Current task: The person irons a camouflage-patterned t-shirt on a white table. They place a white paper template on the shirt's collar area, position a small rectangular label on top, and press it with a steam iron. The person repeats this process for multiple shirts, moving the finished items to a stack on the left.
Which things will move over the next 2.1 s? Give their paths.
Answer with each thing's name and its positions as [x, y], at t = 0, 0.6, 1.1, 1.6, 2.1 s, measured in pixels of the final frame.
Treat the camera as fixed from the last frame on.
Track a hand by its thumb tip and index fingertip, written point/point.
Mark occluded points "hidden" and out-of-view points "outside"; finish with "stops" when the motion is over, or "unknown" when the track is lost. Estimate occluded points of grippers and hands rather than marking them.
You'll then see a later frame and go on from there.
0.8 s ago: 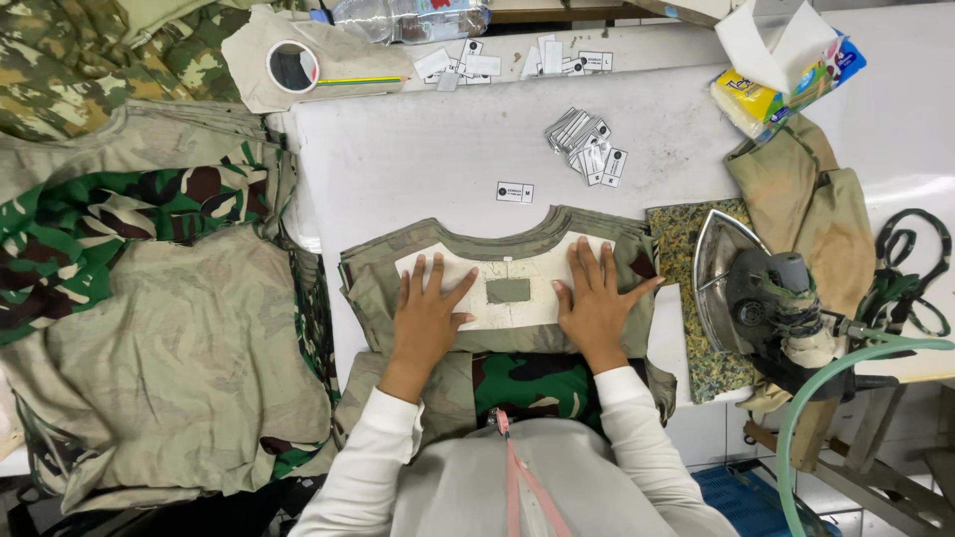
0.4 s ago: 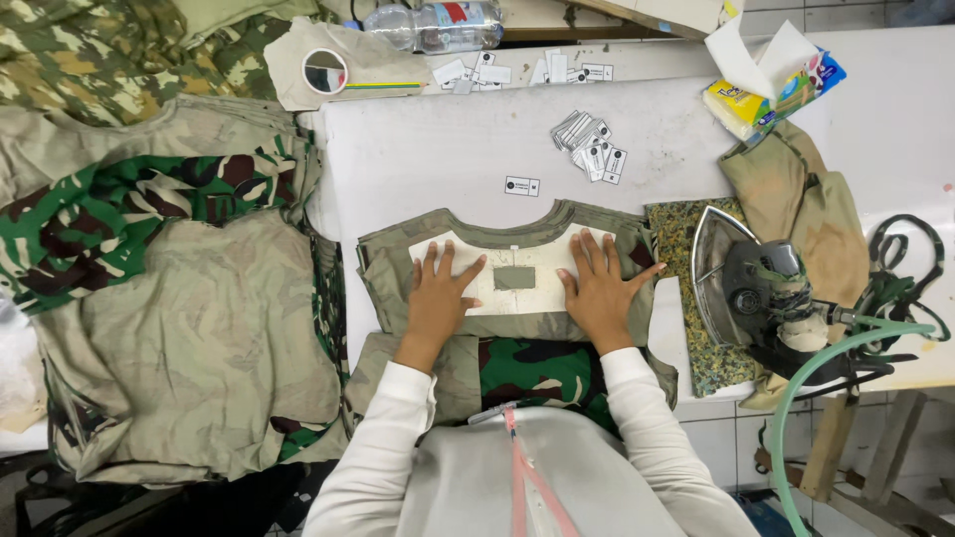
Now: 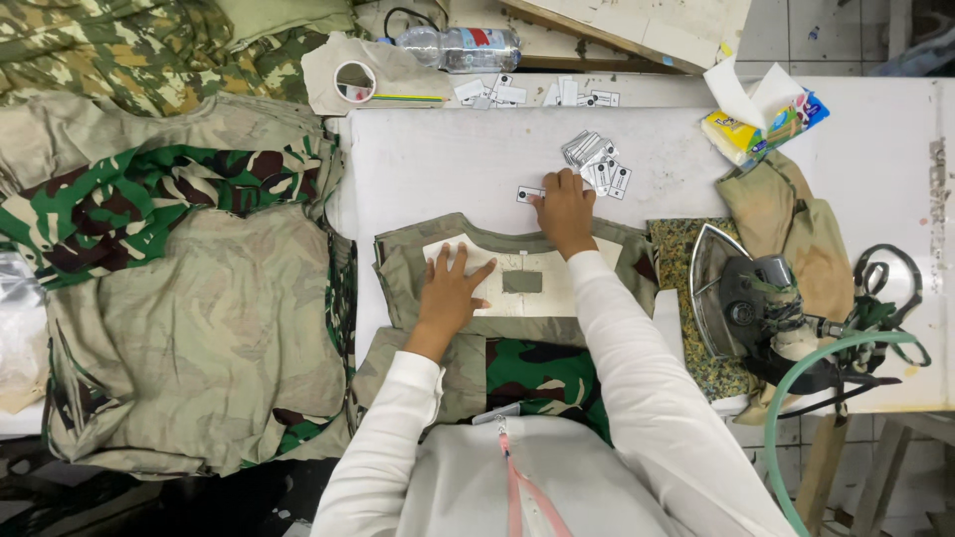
small white rectangular label: [533, 195] [521, 285] stops
steam iron with green hose: [746, 300] [746, 300] [746, 300] [730, 299] [566, 296]
left hand: [485, 304]/[492, 265] [487, 309]/[505, 279] stops
right hand: [534, 199]/[547, 187] [530, 285]/[539, 271] [533, 288]/[554, 272] [737, 289]/[758, 271] [565, 298]/[570, 262]

